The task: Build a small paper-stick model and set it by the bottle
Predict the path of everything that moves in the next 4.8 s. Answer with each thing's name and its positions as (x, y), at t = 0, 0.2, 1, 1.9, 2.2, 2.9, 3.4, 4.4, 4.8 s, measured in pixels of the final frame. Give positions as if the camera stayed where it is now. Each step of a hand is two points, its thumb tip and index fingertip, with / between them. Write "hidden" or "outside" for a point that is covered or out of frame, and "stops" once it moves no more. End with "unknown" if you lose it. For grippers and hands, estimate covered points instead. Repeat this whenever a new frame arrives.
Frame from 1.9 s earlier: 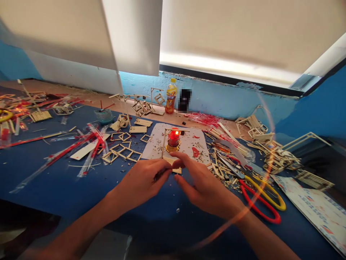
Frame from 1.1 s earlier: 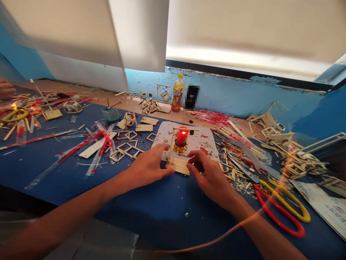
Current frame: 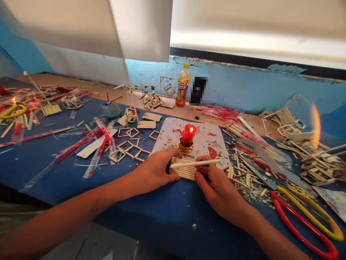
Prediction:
wooden stick model with slatted base and upright arm: (184, 168) (184, 169) (186, 171) (184, 174) (184, 178) (186, 176) stops
left hand: (179, 175)/(182, 160) (179, 175)/(183, 162) (179, 176)/(185, 163) (171, 184)/(191, 164) (185, 166)/(192, 167) (181, 175)/(185, 177) (185, 175)/(187, 179) (182, 182)/(177, 177) (183, 184)/(178, 177)
right hand: (196, 172)/(194, 170) (195, 173)/(195, 172) (198, 172)/(200, 172) (198, 172)/(198, 171) (198, 172)/(197, 171) (198, 171)/(197, 172) (201, 169)/(202, 171) (201, 180)/(199, 184) (201, 181)/(198, 184)

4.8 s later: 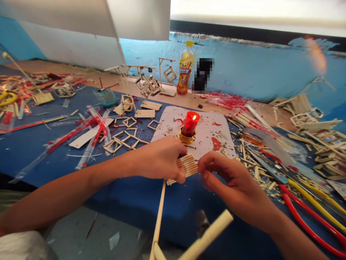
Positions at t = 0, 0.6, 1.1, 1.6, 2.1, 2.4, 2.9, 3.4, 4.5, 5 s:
wooden stick model with slatted base and upright arm: (185, 168) (184, 167) (185, 167) (186, 167) (184, 166) (181, 165) (183, 166) (180, 164) stops
right hand: (203, 174)/(200, 178) (198, 172)/(193, 176) (197, 171)/(193, 174) (198, 171)/(194, 175) (195, 171)/(191, 174) (190, 170)/(187, 172) (194, 168)/(188, 169) (194, 169)/(189, 165) (187, 172)/(179, 175) (187, 175)/(181, 172)

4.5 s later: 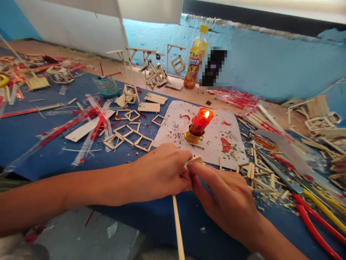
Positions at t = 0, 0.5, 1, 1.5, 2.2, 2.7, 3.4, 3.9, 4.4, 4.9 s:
wooden stick model with slatted base and upright arm: (187, 168) (187, 167) (187, 169) (193, 175) (231, 203) (233, 204) (231, 202) (227, 202) (231, 201) (231, 201)
left hand: (184, 181)/(181, 178) (185, 179)/(181, 177) (188, 179)/(189, 181) (192, 176)/(197, 174) (229, 244)/(216, 180) outside/(219, 184) (246, 256)/(217, 179) (244, 258)/(215, 183) (239, 255)/(211, 180) (241, 258)/(213, 181)
right hand: (197, 177)/(189, 180) (197, 179)/(192, 177) (199, 174)/(194, 168) (198, 172)/(200, 162) (226, 186)/(237, 174) (262, 239)/(240, 177) (238, 186)/(239, 180) (242, 183)/(236, 183) (235, 194)/(236, 175) unknown

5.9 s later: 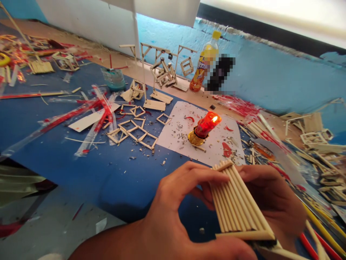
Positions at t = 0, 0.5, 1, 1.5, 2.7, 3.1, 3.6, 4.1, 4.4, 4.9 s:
wooden stick model with slatted base and upright arm: (237, 203) (236, 199) (214, 189) (207, 173) (208, 167) (198, 165) (193, 163) (195, 163) (195, 162) (193, 164)
left hand: outside/(227, 182) (266, 259)/(222, 178) (213, 216)/(219, 168) (217, 189)/(206, 164) (209, 180)/(206, 170) (200, 177)/(196, 172) (202, 177)/(190, 172) (205, 179)/(192, 174) (200, 177)/(189, 172) (198, 174)/(186, 168)
right hand: (243, 194)/(242, 181) (242, 202)/(243, 182) (218, 184)/(223, 177) (210, 178)/(218, 153) (217, 176)/(223, 161) (212, 174)/(209, 168) (204, 174)/(199, 168) (200, 178)/(190, 168) (197, 176)/(186, 169) (200, 173)/(191, 163)

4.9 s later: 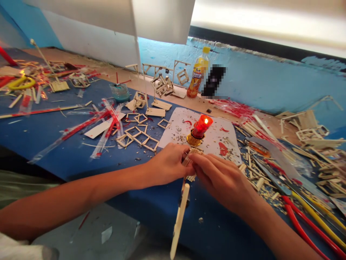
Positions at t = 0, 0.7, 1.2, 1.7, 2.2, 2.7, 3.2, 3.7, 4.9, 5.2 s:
wooden stick model with slatted base and upright arm: (191, 161) (195, 163) (225, 190) (236, 197) (225, 195) (222, 198) (220, 198) (217, 202) (227, 201) (223, 200)
left hand: (195, 170)/(184, 165) (202, 170)/(200, 165) (221, 195)/(219, 177) (228, 191)/(227, 184) (213, 186)/(220, 188) (210, 193)/(218, 187) (211, 186)/(218, 187) (209, 189)/(210, 190) (242, 259)/(221, 189) (239, 254)/(221, 185)
right hand: (197, 168)/(188, 159) (203, 164)/(199, 157) (226, 176)/(230, 164) (236, 180)/(233, 170) (219, 181)/(226, 169) (219, 184)/(225, 170) (217, 183)/(223, 171) (215, 187)/(219, 175) (227, 187)/(234, 166) (226, 189)/(232, 165)

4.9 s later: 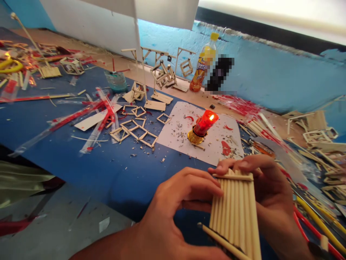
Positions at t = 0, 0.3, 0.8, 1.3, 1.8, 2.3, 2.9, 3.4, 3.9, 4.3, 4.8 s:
wooden stick model with slatted base and upright arm: (235, 214) (230, 212) (231, 215) (226, 213) (221, 214) (211, 213) (207, 218) (209, 224) (212, 221) (210, 218) (212, 226)
left hand: outside/(228, 200) outside/(228, 195) outside/(233, 197) (221, 219)/(228, 197) (214, 208)/(221, 202) (205, 200)/(210, 199) (198, 199)/(205, 204) (201, 205)/(206, 209) (202, 205)/(211, 207) (202, 203)/(209, 206) (208, 206)/(210, 212)
right hand: (235, 196)/(244, 172) (233, 199)/(241, 171) (236, 204)/(238, 159) (225, 200)/(230, 158) (220, 202)/(226, 163) (210, 201)/(215, 165) (208, 204)/(210, 169) (209, 208)/(211, 173) (211, 208)/(214, 173) (209, 205)/(213, 173) (210, 212)/(214, 177)

